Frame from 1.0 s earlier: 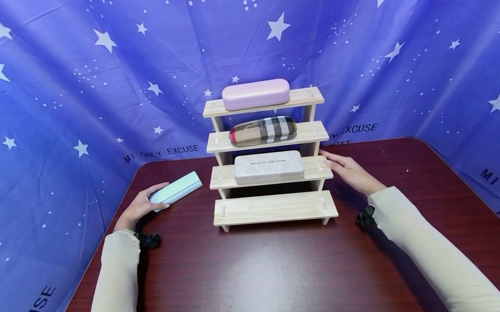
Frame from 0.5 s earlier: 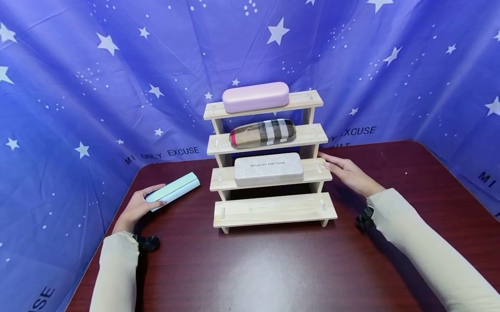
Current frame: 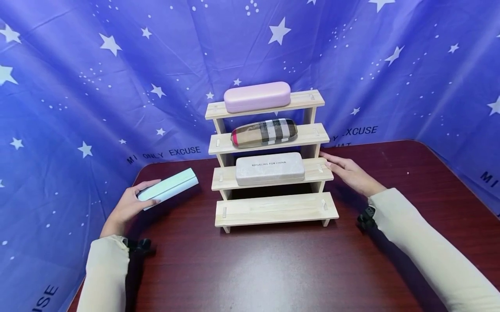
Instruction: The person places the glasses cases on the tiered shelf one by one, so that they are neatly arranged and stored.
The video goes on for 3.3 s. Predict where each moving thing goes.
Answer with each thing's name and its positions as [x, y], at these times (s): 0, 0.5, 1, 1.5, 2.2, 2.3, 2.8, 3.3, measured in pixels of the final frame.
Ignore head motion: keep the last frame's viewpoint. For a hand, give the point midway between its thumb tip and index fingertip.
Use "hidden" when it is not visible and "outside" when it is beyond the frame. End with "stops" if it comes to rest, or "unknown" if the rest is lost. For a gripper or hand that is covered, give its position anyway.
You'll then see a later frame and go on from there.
light blue glasses case: [168, 188] [167, 181] [184, 180] [212, 189] [246, 206] [249, 209] [268, 211] [272, 208]
left hand: [160, 192] [158, 187] [174, 186] [201, 194] [234, 208] [239, 210] [257, 212] [263, 209]

